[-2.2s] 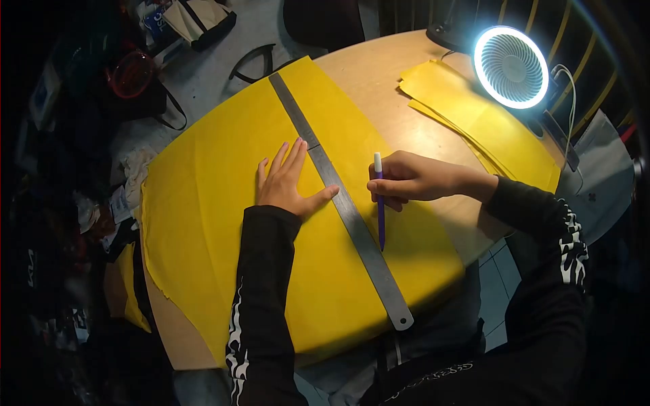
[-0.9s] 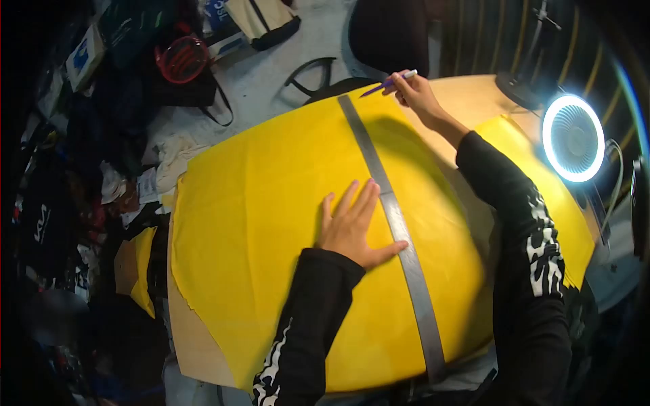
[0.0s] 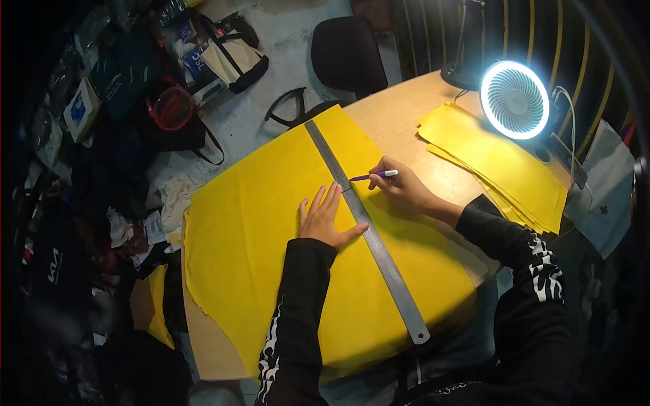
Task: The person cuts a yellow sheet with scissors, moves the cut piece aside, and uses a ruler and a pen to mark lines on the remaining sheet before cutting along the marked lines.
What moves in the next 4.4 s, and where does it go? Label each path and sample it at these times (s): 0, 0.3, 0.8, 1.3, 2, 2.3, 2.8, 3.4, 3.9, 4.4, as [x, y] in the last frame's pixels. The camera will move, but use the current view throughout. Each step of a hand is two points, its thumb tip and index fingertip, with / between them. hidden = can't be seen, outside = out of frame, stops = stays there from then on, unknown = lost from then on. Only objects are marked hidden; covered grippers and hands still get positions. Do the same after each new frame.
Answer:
purple pen with white end: [374, 176] [413, 229] [485, 328] [355, 136] [329, 129] [357, 160] [487, 350] [343, 131] [324, 118] [350, 149]
right hand: [372, 178]/[373, 177] [412, 235]/[414, 232] [485, 337]/[486, 327] [348, 138]/[352, 134] [325, 127]/[328, 126] [357, 163]/[358, 162] [490, 365]/[493, 353] [338, 134]/[342, 131] [319, 118]/[323, 117] [350, 151]/[351, 151]

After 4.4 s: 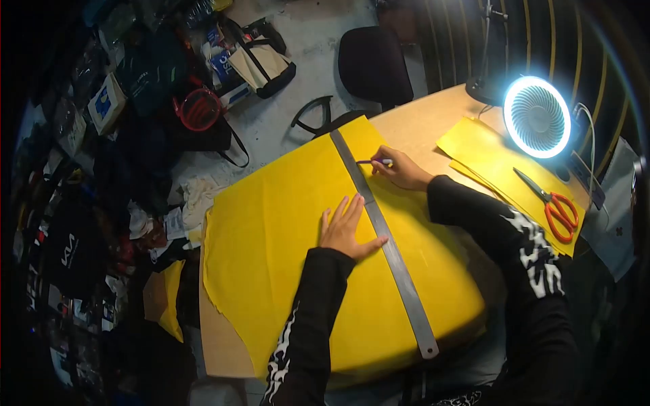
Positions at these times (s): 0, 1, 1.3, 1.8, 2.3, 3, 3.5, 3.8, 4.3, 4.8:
long steel ruler: [382, 230] [379, 228] [379, 237] [378, 238] [315, 242] [249, 273] [210, 304] [217, 311] [216, 315] [221, 310]
purple pen with white end: [374, 161] [517, 375] [502, 370] [477, 298] [457, 276] stops
left hand: [382, 240]/[359, 199] [409, 276]/[398, 227] [406, 360]/[403, 340] [420, 361]/[427, 342] [284, 377]/[295, 358] [232, 387]/[227, 377] [219, 399]/[212, 392] [226, 397]/[224, 393] [228, 399]/[214, 396] [256, 402]/[224, 398]
right hand: [374, 164]/[375, 163] [515, 390]/[525, 380] [504, 387]/[510, 375] [475, 331]/[473, 322] [458, 302]/[454, 295] stops

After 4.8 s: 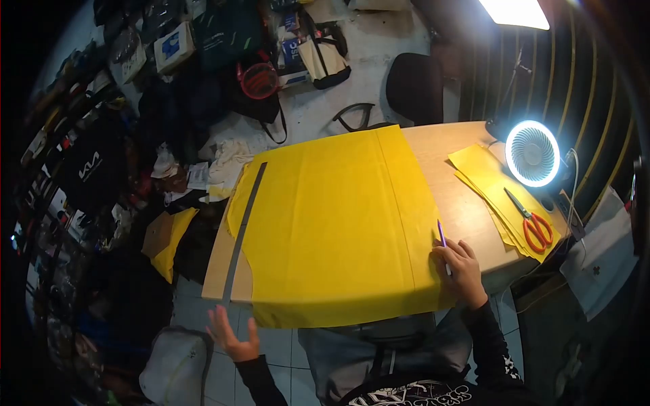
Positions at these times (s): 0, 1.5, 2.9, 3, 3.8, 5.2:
purple pen with white end: [444, 247] [447, 219] stops
orange-handled scissors: [528, 217] [529, 217] [483, 342] [478, 362] [445, 383] [423, 365]
large yellow sheet: [340, 223] [347, 230] [349, 232] [349, 235] [354, 240] [353, 242]
left hand: [248, 320]/[221, 308] [381, 331]/[380, 319] [388, 330]/[388, 317] [391, 327]/[389, 316] [402, 326]/[397, 320] [411, 331]/[406, 326]
right hand: [441, 260]/[438, 251] [527, 229]/[535, 228] [481, 351]/[465, 349] [473, 381]/[463, 363] [438, 404]/[447, 397] [418, 373]/[416, 376]

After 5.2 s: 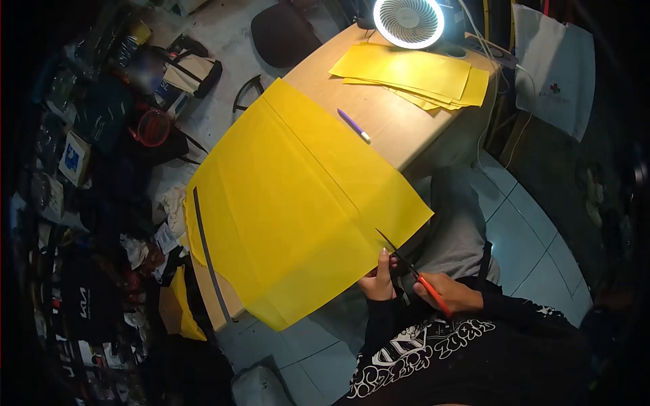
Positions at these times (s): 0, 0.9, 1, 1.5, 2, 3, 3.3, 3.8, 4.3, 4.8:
orange-handled scissors: [417, 275] [406, 262] [404, 260] [402, 259] [401, 256] [395, 253] [395, 253] [396, 253] [389, 252] [390, 253]
large yellow sheet: [297, 201] [292, 199] [292, 199] [289, 199] [285, 200] [284, 199] [284, 200] [284, 200] [284, 204] [283, 207]
left hand: [381, 249]/[375, 247] [384, 249]/[380, 250] [384, 250]/[380, 250] [384, 251]/[380, 251] [385, 252]/[379, 252] [386, 256]/[381, 256] [387, 258]/[381, 257] [374, 259]/[368, 254] [377, 264]/[372, 260] [376, 265]/[372, 260]
right hand: [413, 287]/[419, 289] [401, 274]/[411, 280] [399, 271]/[409, 277] [397, 271]/[405, 276] [395, 269]/[406, 277] [390, 264]/[401, 271] [388, 264]/[400, 271] [389, 263]/[400, 273] [382, 261]/[392, 272] [382, 262]/[391, 276]

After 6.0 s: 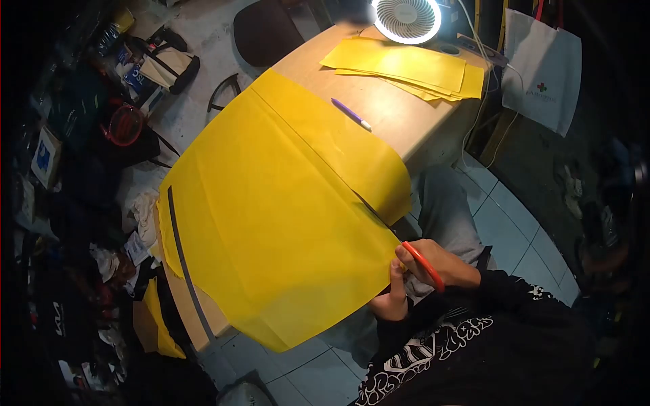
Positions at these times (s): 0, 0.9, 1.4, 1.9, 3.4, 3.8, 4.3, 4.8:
orange-handled scissors: [401, 241] [377, 211] [372, 210] [372, 211] [373, 197] [373, 198] [371, 195] [369, 193]
left hand: [393, 261]/[388, 256] [403, 270]/[396, 264] [404, 271]/[392, 263] [404, 274]/[395, 266] [411, 284]/[405, 279] [410, 285]/[402, 277] [414, 288]/[407, 279] [414, 288]/[409, 281]
right hand: [395, 248]/[402, 269] [369, 213]/[397, 238] [367, 212]/[388, 236] [366, 212]/[386, 238] [365, 201]/[400, 223] [365, 204]/[395, 221] [364, 200]/[395, 221] [361, 195]/[395, 219]

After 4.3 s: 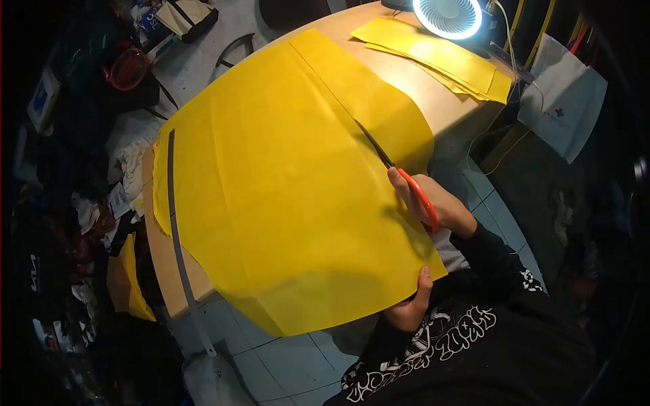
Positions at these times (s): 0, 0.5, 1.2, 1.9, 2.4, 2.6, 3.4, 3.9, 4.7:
left hand: [425, 271]/[419, 261] [425, 271]/[420, 264] [424, 271]/[423, 271] [425, 274]/[424, 275] [426, 276]/[425, 277] [430, 279]/[426, 273] [432, 283]/[427, 276] [438, 289]/[432, 280] [439, 294]/[437, 289]
right hand: [391, 172]/[413, 200] [389, 166]/[414, 198] [386, 163]/[411, 195] [387, 164]/[411, 194] [387, 163]/[411, 192] [387, 162]/[411, 193] [386, 161]/[411, 190] [387, 163]/[403, 191] [390, 156]/[408, 188]

